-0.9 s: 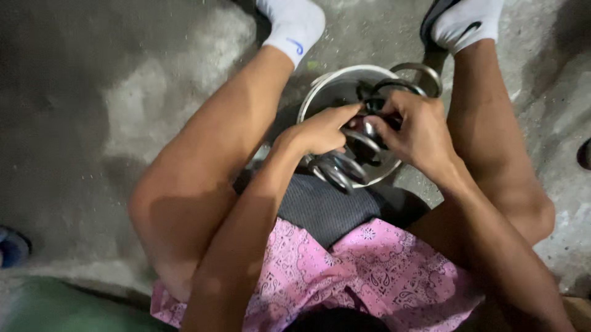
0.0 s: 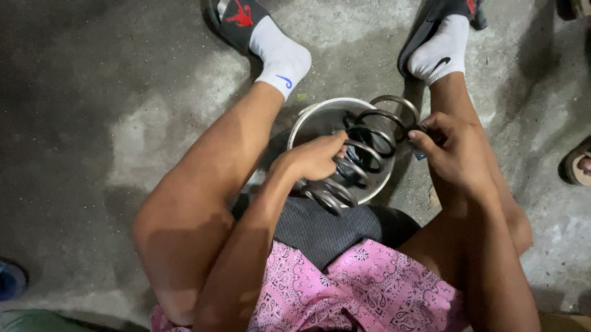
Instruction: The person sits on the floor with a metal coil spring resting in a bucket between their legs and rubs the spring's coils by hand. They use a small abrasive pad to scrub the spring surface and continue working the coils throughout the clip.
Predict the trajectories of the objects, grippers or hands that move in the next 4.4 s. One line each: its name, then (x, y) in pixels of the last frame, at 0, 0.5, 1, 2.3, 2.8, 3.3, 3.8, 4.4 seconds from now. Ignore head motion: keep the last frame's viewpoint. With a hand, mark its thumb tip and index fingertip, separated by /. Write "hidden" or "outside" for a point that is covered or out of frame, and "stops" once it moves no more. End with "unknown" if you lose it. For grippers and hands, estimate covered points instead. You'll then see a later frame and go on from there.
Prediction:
small dark abrasive pad: (427, 140) (428, 130) hidden (391, 142) (385, 147) (381, 139) (387, 143) (407, 148)
left hand: (331, 159)/(342, 147) (357, 172)/(359, 134) (361, 189)/(334, 153) (337, 188)/(338, 158) (343, 192)/(344, 165) (338, 187)/(339, 161) (335, 187)/(339, 166) (334, 180)/(339, 159)
right hand: (413, 134)/(422, 131) (422, 121)/(429, 117) (327, 132)/(316, 127) (381, 144)/(382, 130) (367, 152)/(372, 145) (363, 144)/(380, 141) (368, 149)/(382, 148) (388, 152)/(408, 154)

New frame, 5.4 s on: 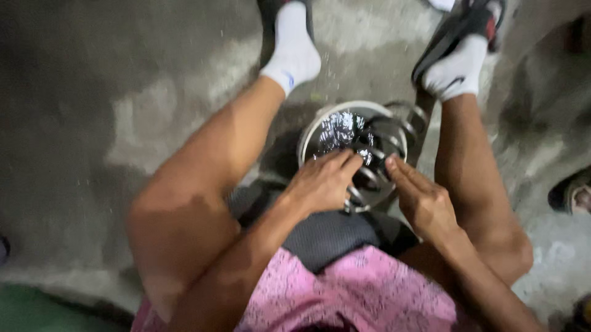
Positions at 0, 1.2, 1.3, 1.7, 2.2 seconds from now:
left hand: (344, 187)/(355, 162) (339, 182)/(340, 155) (340, 181)/(343, 156) stops
right hand: (402, 184)/(386, 156) (368, 160)/(352, 136) (378, 163)/(361, 137) (378, 162)/(359, 139) (380, 170)/(364, 148)

